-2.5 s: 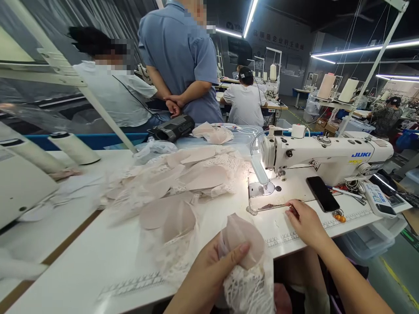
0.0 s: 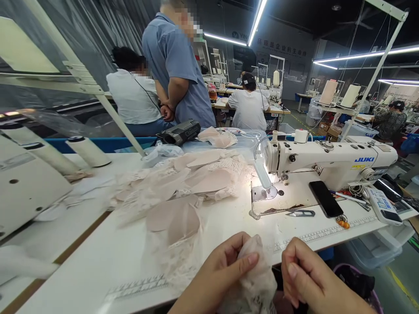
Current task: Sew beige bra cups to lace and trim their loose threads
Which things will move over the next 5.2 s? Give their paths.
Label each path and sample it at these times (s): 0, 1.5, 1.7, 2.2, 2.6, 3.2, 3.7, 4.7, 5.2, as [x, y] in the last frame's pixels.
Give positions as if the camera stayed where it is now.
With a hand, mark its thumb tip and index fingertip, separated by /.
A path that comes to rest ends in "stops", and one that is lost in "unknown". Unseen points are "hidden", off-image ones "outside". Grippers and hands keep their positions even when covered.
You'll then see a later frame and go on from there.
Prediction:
beige bra cup with lace: [255, 275] [257, 280] [249, 280] [256, 298] [267, 274] [252, 268] [255, 270] [257, 273] hidden
dark metal thread snips: [302, 214] [302, 214] [302, 214] [302, 214] [302, 214] [299, 215] [265, 254] [261, 247] [267, 250]
left hand: [265, 255]/[258, 262] [261, 249]/[258, 255] [252, 243]/[249, 250] [226, 296]/outside [235, 250]/[232, 243] [252, 246]/[248, 261] [257, 248]/[257, 254] [254, 252]/[258, 258] unknown
right hand: [287, 267]/[289, 280] [263, 260]/[272, 261] [288, 238]/[295, 245] [271, 270]/[255, 249] [266, 249]/[266, 254] [297, 212]/[296, 212] [266, 266]/[259, 249] [270, 254]/[261, 240] unknown

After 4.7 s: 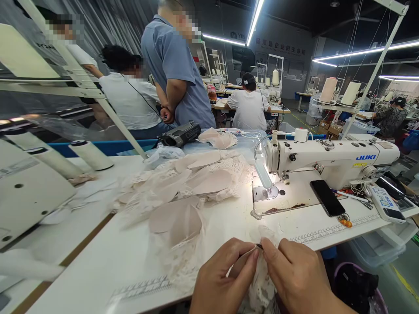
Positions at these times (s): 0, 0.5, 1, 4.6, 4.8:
beige bra cup with lace: [258, 272] hidden hidden [268, 271] [265, 281]
dark metal thread snips: [261, 247] [267, 249] [272, 250] [293, 236] [291, 239]

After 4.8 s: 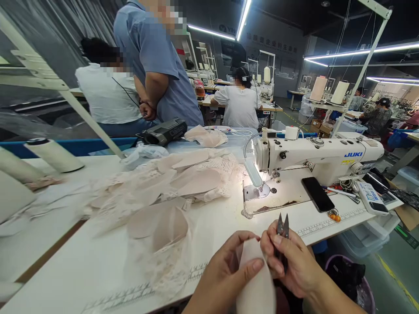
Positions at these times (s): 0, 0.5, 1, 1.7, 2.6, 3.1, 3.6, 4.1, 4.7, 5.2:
beige bra cup with lace: [255, 281] [238, 276] [252, 286] [250, 288] [249, 280] [241, 276] [247, 282] [246, 270] [260, 254] [257, 253]
dark metal thread snips: [282, 237] [290, 235] [264, 250] [291, 221] [300, 205] stops
left hand: [263, 254]/[258, 242] [244, 239]/[241, 243] [254, 253]/[248, 267] [255, 255]/[243, 276] [248, 251]/[251, 246] [241, 254]/[246, 250] unknown
right hand: [273, 233]/[273, 246] [278, 241]/[281, 248] [268, 255]/[264, 255] [284, 224]/[284, 225] [265, 248]/[263, 244] [254, 305]/outside [261, 253]/[267, 228] [269, 237]/[271, 222] [273, 233]/[275, 221] [275, 217]/[275, 216]

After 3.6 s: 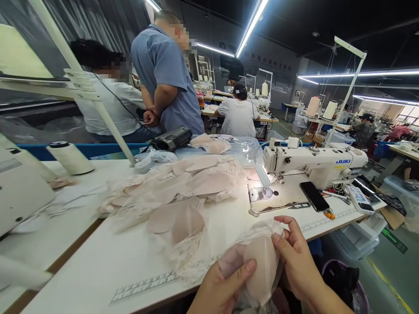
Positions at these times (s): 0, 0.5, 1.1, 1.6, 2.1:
beige bra cup with lace: [261, 262] [259, 253] [269, 242] [267, 241] [265, 228]
right hand: [273, 236]/[274, 221] [276, 227]/[275, 218] [279, 225]/[279, 218] [280, 212]/[279, 213] [273, 236]/[274, 214]

